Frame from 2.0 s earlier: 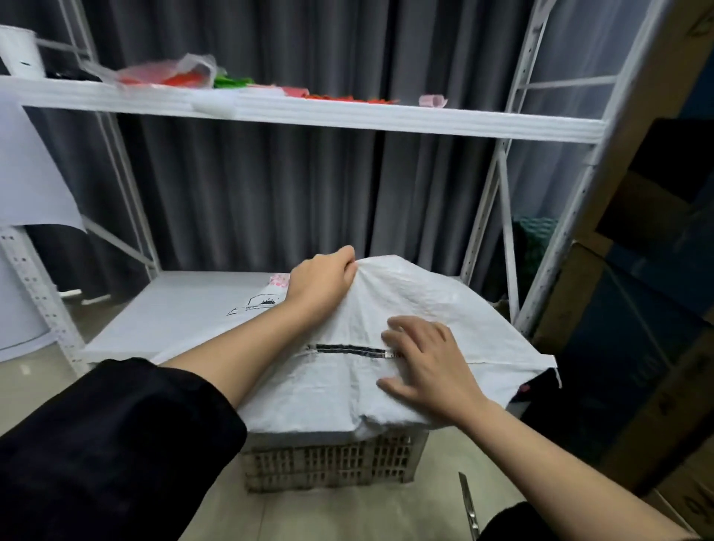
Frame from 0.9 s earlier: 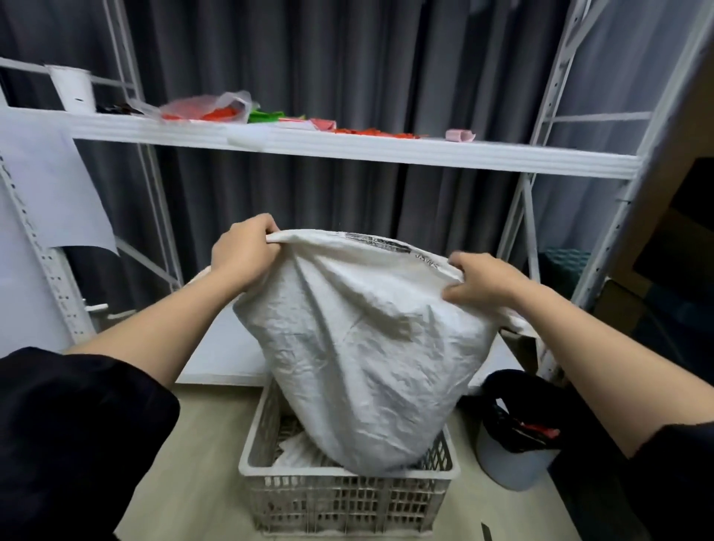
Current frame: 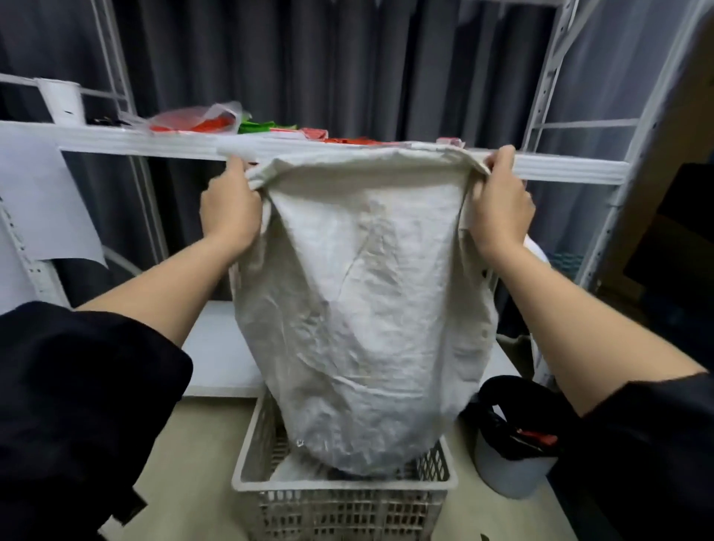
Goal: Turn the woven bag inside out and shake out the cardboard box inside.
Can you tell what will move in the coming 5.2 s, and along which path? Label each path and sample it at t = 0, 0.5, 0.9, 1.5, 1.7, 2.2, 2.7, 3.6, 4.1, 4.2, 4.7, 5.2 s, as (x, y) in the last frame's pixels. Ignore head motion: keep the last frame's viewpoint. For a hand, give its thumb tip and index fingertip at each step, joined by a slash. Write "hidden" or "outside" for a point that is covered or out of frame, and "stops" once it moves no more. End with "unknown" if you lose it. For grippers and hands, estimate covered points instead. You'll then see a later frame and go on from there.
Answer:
white woven bag with red print: (366, 303) (350, 374) (345, 383) (344, 377) (340, 385) (366, 383) (366, 383) (377, 348) (371, 339) (369, 315) (348, 325) (356, 364)
left hand: (243, 190)/(246, 175) (284, 345)/(300, 301) (285, 341)/(276, 269) (272, 292)/(281, 288) (280, 343)/(286, 290) (305, 383)/(296, 333) (304, 308)/(305, 307) (322, 272)/(314, 258) (288, 254)/(283, 252) (287, 212)/(282, 211) (281, 226)/(281, 213) (307, 311)/(312, 284)
right hand: (488, 179)/(491, 165) (469, 325)/(420, 306) (434, 351)/(419, 327) (406, 373)/(410, 314) (409, 349)/(410, 332) (448, 325)/(444, 316) (434, 373)/(432, 327) (438, 242)/(429, 237) (420, 228)/(413, 219) (439, 194)/(433, 186) (436, 249)/(433, 231) (435, 302)/(448, 285)

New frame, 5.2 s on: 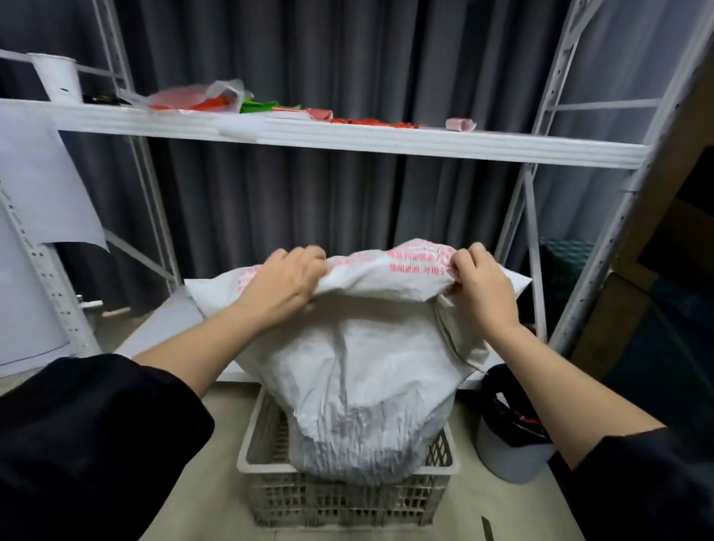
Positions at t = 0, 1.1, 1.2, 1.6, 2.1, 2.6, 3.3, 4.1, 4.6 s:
white woven bag with red print: (363, 351) (357, 379) (356, 381) (357, 389) (358, 395) (359, 406) (356, 318) (369, 369) (374, 370)
left hand: (313, 297)/(319, 270) (296, 337)/(306, 306) (310, 347)/(309, 315) (302, 362)/(296, 304) (312, 397)/(301, 338) (318, 377)/(311, 349) (296, 244)/(280, 222) (294, 355)/(297, 325) (340, 353)/(342, 291)
right hand: (444, 289)/(458, 271) (430, 371)/(427, 298) (425, 377)/(425, 312) (414, 369)/(417, 342) (408, 425)/(405, 352) (419, 394)/(421, 374) (448, 243)/(454, 231) (447, 335)/(443, 317) (444, 364)/(428, 341)

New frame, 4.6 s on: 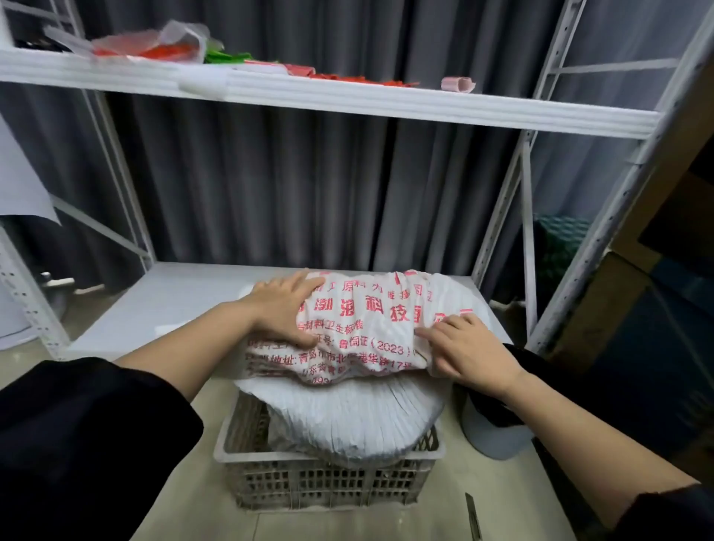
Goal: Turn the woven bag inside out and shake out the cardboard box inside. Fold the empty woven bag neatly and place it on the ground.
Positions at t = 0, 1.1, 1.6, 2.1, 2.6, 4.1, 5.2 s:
white woven bag with red print: (357, 359) (351, 389) (329, 325) (329, 310) (331, 310) (248, 227) (46, 339)
left hand: (320, 342)/(323, 273) (291, 362)/(286, 346) (239, 248)/(240, 242) (243, 221)/(242, 208) (236, 233)/(232, 210) (68, 90)/(83, 49) outside
right hand: (433, 353)/(416, 328) (437, 384)/(421, 342) (425, 275)/(424, 254) (449, 242)/(444, 222) (433, 247)/(426, 222) (379, 204)/(391, 162) (87, 262)/(123, 242)

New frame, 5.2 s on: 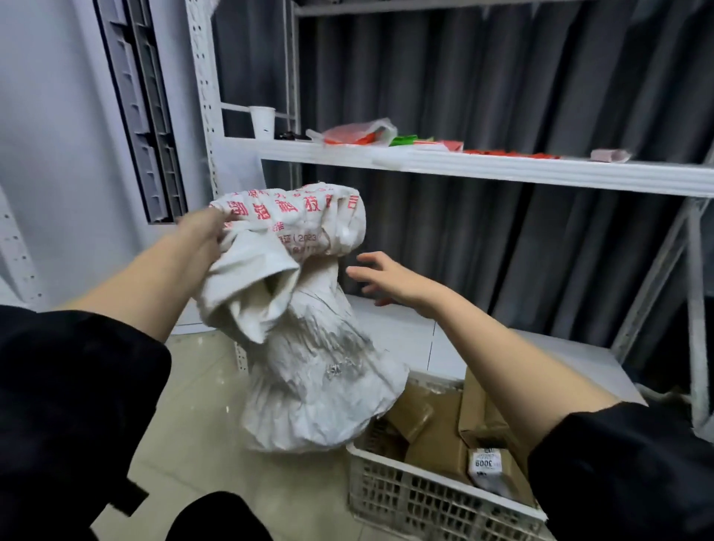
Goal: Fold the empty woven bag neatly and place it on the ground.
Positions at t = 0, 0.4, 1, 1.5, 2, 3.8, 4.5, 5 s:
white woven bag with red print: (301, 312) (293, 268) (291, 267) (359, 323) (415, 319) (293, 338) (259, 338) (234, 335)
left hand: (220, 219)/(229, 216) (202, 179)/(220, 173) (280, 159)/(271, 181) (238, 261)/(207, 262) (272, 288)/(297, 338) (208, 230)/(206, 216) (98, 235)/(106, 248) (103, 236)/(122, 237)
right hand: (348, 268)/(354, 260) (301, 303)/(311, 259) (335, 206)/(338, 203) (436, 213)/(429, 211) (509, 215)/(501, 215) (398, 248)/(394, 251) (372, 214)/(366, 218) (361, 257)/(352, 250)

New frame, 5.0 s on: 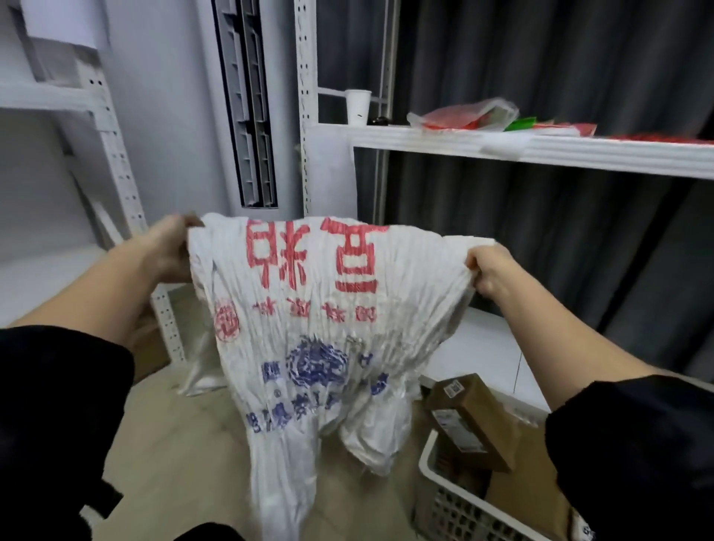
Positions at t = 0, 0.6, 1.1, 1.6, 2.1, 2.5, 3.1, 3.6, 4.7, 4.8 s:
white woven bag with red print: (321, 340) (368, 352) (322, 331) (334, 338) (328, 345) (318, 354) (306, 332) (299, 344) (376, 345) (363, 345)
left hand: (207, 226)/(223, 228) (245, 240)/(253, 269) (206, 207)/(222, 206) (200, 233)/(201, 242) (182, 242)/(179, 225) (185, 262)/(158, 248) (256, 195)/(233, 196) (328, 187)/(352, 210) (289, 296)/(262, 274) (268, 273)/(238, 255)
right hand: (467, 266)/(455, 256) (551, 277)/(547, 254) (459, 252)/(456, 236) (477, 238)/(465, 244) (492, 248)/(493, 254) (474, 238)/(474, 247) (347, 234)/(380, 191) (328, 238)/(366, 201) (431, 228)/(427, 229) (418, 221)/(407, 225)

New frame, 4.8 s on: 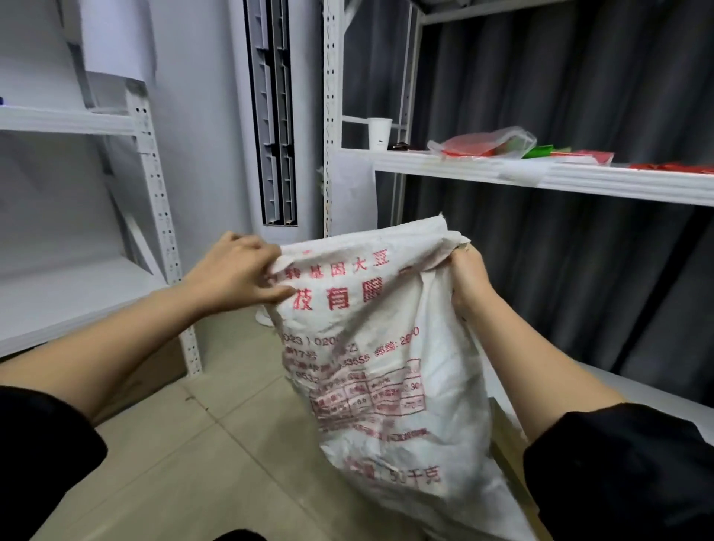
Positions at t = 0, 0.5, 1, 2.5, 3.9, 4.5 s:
white woven bag with red print: (385, 363) (350, 366) (350, 369) (330, 347) (297, 369) (283, 349)
left hand: (299, 290)/(270, 272) (260, 220)/(253, 225) (254, 230)/(247, 233) (318, 201)/(311, 204) (207, 198)/(189, 201) (193, 197)/(175, 198)
right hand: (440, 245)/(430, 248) (413, 252)/(395, 249) (423, 233)/(432, 259) (357, 361)/(371, 325) (445, 412)/(437, 405) (431, 396)/(456, 395)

